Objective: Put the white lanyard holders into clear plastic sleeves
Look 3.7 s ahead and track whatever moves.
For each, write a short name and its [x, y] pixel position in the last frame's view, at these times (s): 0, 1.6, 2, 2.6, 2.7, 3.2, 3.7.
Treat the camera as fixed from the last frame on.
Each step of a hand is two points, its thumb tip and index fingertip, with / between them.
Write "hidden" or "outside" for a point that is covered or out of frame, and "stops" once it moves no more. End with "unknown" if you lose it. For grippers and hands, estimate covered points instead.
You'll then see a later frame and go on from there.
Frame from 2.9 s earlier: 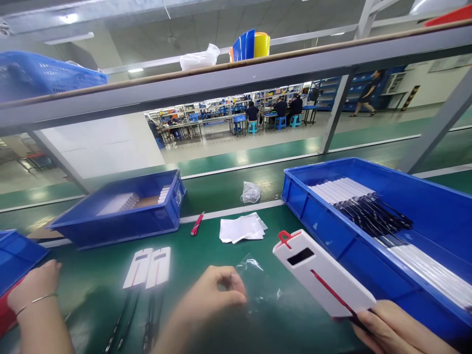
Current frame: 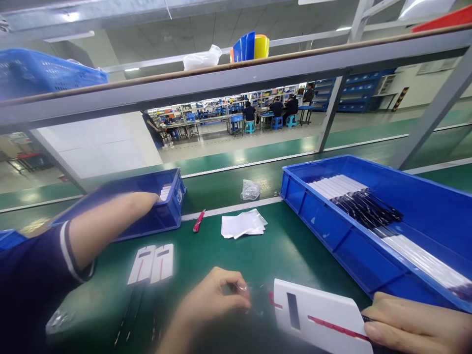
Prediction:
white lanyard holder with red stripe and black strap: hidden hidden hidden [320, 327] [319, 324] [321, 317] [322, 324]
left hand: [254, 307]/[247, 307] [255, 308]/[252, 306] [256, 308]/[252, 306] [261, 311]/[256, 309] [260, 309]/[258, 308] [257, 311]/[268, 296] [259, 310]/[269, 293]

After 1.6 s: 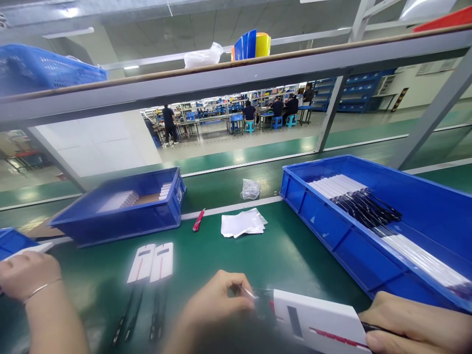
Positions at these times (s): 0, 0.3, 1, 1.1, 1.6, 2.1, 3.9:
white lanyard holder with red stripe and black strap: hidden hidden [320, 325] [319, 323] [320, 315] [322, 322] hidden
left hand: [256, 307]/[252, 305] [256, 307]/[252, 305] [261, 309]/[256, 308] [261, 308]/[258, 306] [257, 309]/[268, 294] [260, 308]/[269, 292] [260, 307]/[269, 286]

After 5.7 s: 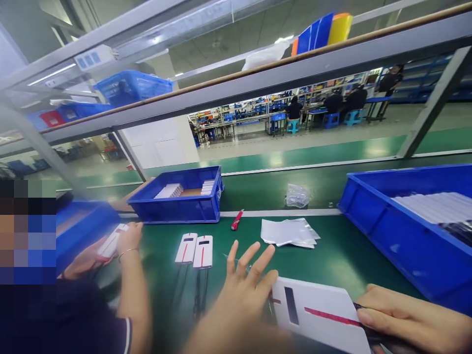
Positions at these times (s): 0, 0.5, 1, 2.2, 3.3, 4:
white lanyard holder with red stripe and black strap: [316, 314] hidden hidden [329, 320] hidden [326, 314]
clear plastic sleeve: [247, 272] [241, 265] [241, 267] [256, 261] [258, 263] [250, 259]
left hand: [296, 341]/[278, 276] [301, 351]/[285, 275] [283, 323]/[285, 278] [288, 320]/[294, 278] [297, 322]/[292, 276] [317, 350]/[293, 269]

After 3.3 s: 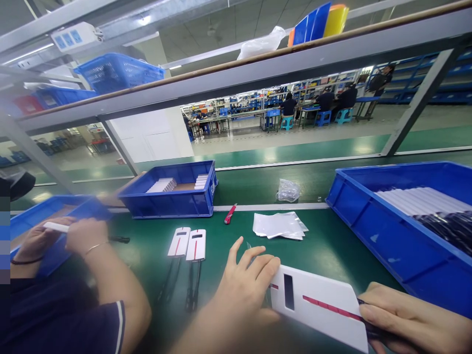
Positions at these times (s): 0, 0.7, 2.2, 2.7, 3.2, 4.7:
white lanyard holder with red stripe and black strap: hidden [311, 299] hidden hidden [291, 286] [310, 281]
clear plastic sleeve: [249, 255] [242, 251] [246, 230] [249, 220] [245, 245] hidden
left hand: [284, 308]/[282, 265] [302, 332]/[283, 259] [271, 277]/[284, 251] [272, 272]/[283, 243] [264, 293]/[280, 262] [268, 283]/[280, 252]

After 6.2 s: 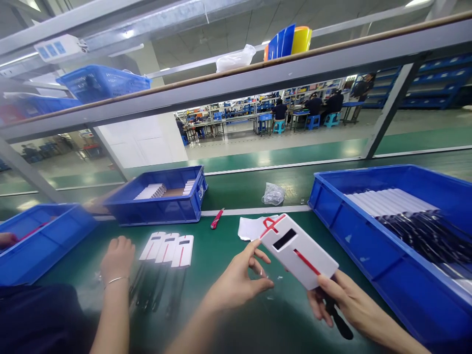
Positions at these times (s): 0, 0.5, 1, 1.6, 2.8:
white lanyard holder with red stripe and black strap: [299, 252] [279, 251] [279, 254] [329, 278] [315, 307]
clear plastic sleeve: [267, 282] [265, 286] [261, 294] [257, 295] [252, 299]
left hand: [248, 278]/[249, 246] [135, 244]/[127, 262] [260, 274]/[262, 288] [249, 271]/[249, 280] [249, 277]/[250, 290]
right hand: [309, 269]/[305, 290] [292, 264]/[277, 270] [294, 269]/[279, 274] [351, 295]/[343, 291] [341, 311]/[330, 304]

